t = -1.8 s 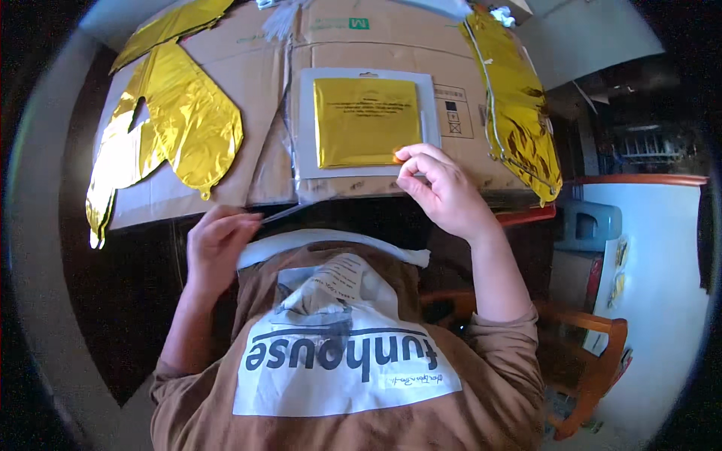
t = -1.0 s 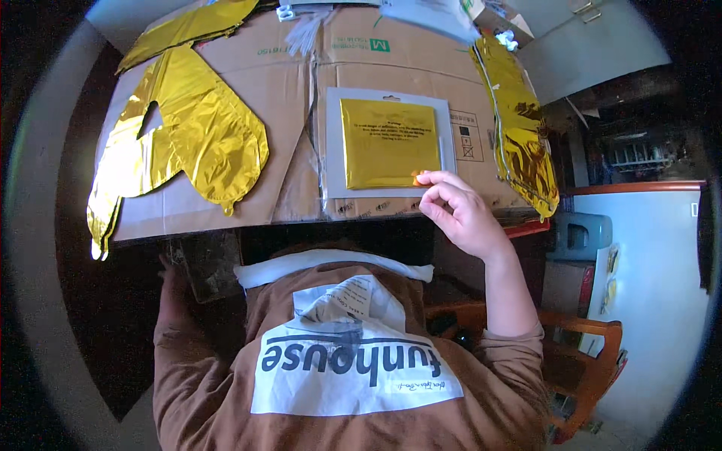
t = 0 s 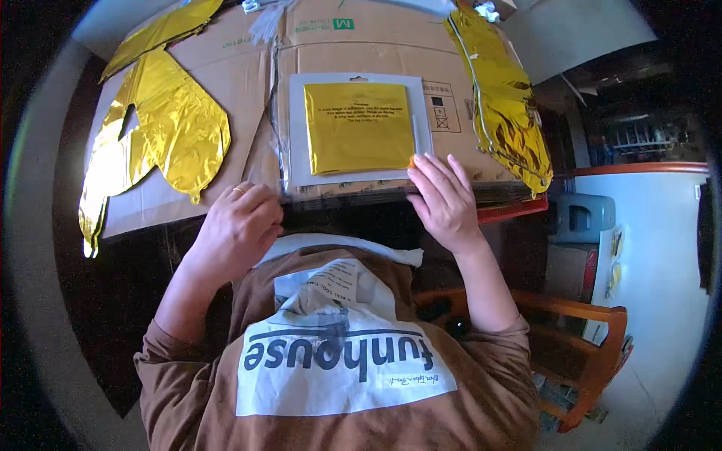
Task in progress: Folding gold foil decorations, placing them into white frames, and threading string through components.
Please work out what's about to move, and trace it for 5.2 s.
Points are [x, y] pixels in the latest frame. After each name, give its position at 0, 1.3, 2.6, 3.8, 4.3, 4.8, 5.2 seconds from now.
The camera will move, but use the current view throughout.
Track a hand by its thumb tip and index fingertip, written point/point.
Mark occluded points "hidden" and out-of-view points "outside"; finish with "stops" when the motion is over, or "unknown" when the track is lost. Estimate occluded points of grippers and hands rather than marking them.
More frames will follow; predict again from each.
packaged gold foil balloon with white card: [359, 127] [359, 142] [378, 146] [515, 226] hidden hidden hidden
left hand: [276, 230]/[276, 214] [293, 193]/[290, 171] [314, 191]/[335, 160] [335, 251]/[343, 234] [303, 234]/[309, 217] [218, 224]/[219, 221] [274, 255]/[273, 247]
right hand: [416, 197]/[413, 170] [421, 188]/[460, 189] [439, 106]/[428, 104] [536, 229]/[531, 229] [494, 207]/[502, 198] [408, 237]/[408, 236] [331, 244]/[332, 238]

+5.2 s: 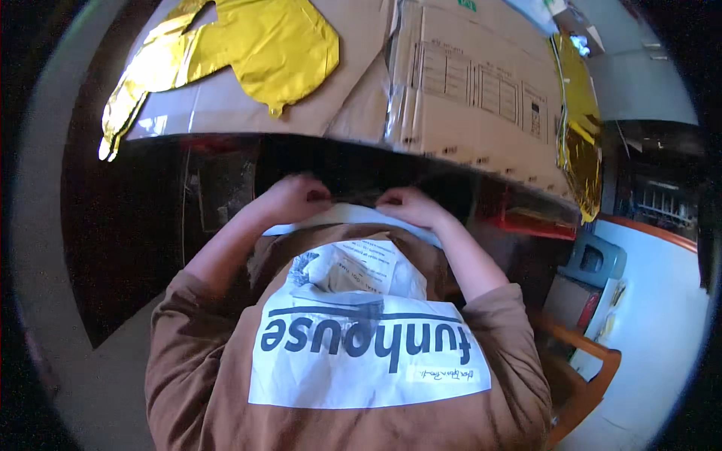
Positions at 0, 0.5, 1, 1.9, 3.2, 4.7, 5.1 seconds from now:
white ribbon string: hidden hidden hidden [373, 208] [313, 219] [321, 204] [403, 114]
left hand: [326, 202]/[324, 193] [327, 207]/[329, 202] [334, 214]/[336, 206] [355, 205]/[355, 198] [189, 189]/[229, 240] [326, 219]/[341, 208] [373, 104]/[378, 111]
right hand: [382, 207]/[383, 202] [373, 219]/[373, 212] [385, 220]/[385, 215] [392, 209]/[391, 204] [330, 284]/[338, 270] [383, 221]/[400, 218] [403, 216]/[406, 211]

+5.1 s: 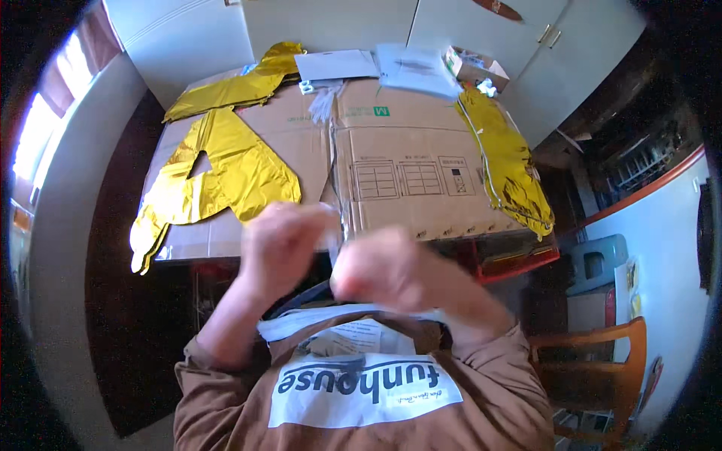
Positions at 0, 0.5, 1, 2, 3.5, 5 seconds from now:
white ribbon string: [331, 228] [290, 206] [299, 222] [354, 253] [327, 198] [354, 222]
left hand: [315, 227]/[320, 230] [299, 229]/[310, 225] [311, 237]/[317, 237] [340, 248]/[351, 244] [319, 223]/[328, 212] [337, 238]/[357, 226]
right hand: [343, 280]/[347, 278] [338, 257]/[346, 256] [346, 242]/[352, 240] [360, 210]/[362, 217] [354, 234]/[357, 232] [361, 230]/[382, 221]

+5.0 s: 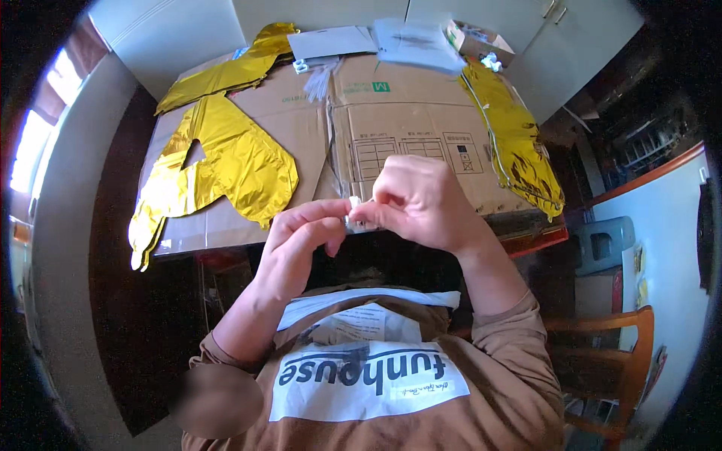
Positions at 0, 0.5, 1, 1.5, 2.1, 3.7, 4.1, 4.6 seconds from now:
white ribbon string: [354, 206] [373, 249] [362, 263] [349, 225] [308, 90] hidden hidden [291, 85]
white ribbon string: hidden hidden hidden hidden hidden [326, 294] [306, 288] [316, 292]
left hand: [336, 224]/[358, 210] [365, 259]/[375, 254] [354, 251]/[362, 260] [339, 218]/[348, 210] [285, 234]/[296, 226] [296, 294]/[297, 291] [289, 287]/[290, 282] [309, 300]/[306, 295]
right hand: [362, 214]/[385, 204] [383, 254]/[379, 238] [373, 268]/[377, 252] [351, 223]/[360, 216] [303, 86]/[315, 81] [358, 285]/[358, 282] [324, 293]/[326, 288] [313, 282]/[315, 284]

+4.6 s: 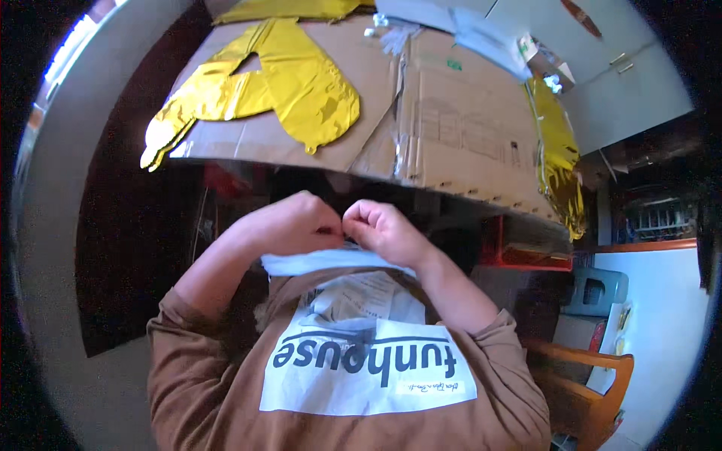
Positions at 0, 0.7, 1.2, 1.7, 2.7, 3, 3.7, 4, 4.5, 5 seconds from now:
white ribbon string: [343, 235] [340, 241] [383, 209] [393, 134] [372, 115] [372, 89] [435, 131] [427, 137] [403, 89] [400, 116]
left hand: [335, 240]/[331, 235] [317, 246]/[317, 250] [364, 240]/[372, 242] [379, 159]/[383, 156] [378, 132]/[389, 138] [382, 118]/[388, 118] [401, 133]/[408, 133] [402, 133]/[404, 133] [400, 119]/[410, 127] [414, 139]/[425, 143]
right hand: [344, 223]/[343, 226] [357, 216]/[361, 222] [399, 183]/[404, 186] [413, 216]/[412, 216] [406, 167]/[410, 169] [410, 148]/[411, 157] [446, 143]/[449, 145] [436, 149]/[435, 152] [438, 158]/[443, 174] [436, 168]/[438, 173]

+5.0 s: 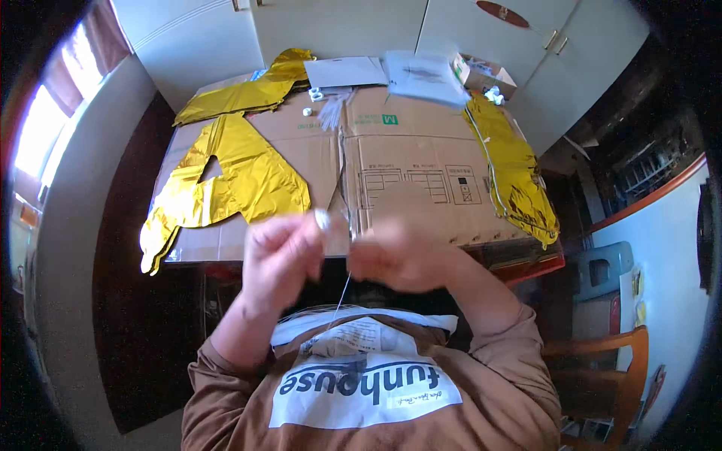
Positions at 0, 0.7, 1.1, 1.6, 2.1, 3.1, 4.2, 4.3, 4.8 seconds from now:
white ribbon string: [323, 220] [372, 246] [353, 234] [345, 214] [336, 216] [340, 213] [342, 228] [344, 229] [348, 250]
left hand: [337, 238]/[350, 234] [349, 239]/[362, 236] [346, 241]/[359, 231] [338, 226]/[347, 214] [337, 234]/[347, 220] [332, 220]/[349, 210] [333, 239]/[345, 228] [332, 239]/[345, 225] [338, 251]/[352, 253]
right hand: [361, 255]/[365, 257] [362, 222]/[368, 224] [353, 228]/[362, 235] [353, 238]/[354, 238] [350, 237]/[354, 237] [350, 219]/[353, 234] [354, 232]/[351, 225] [354, 235]/[347, 224] [363, 248]/[348, 240]

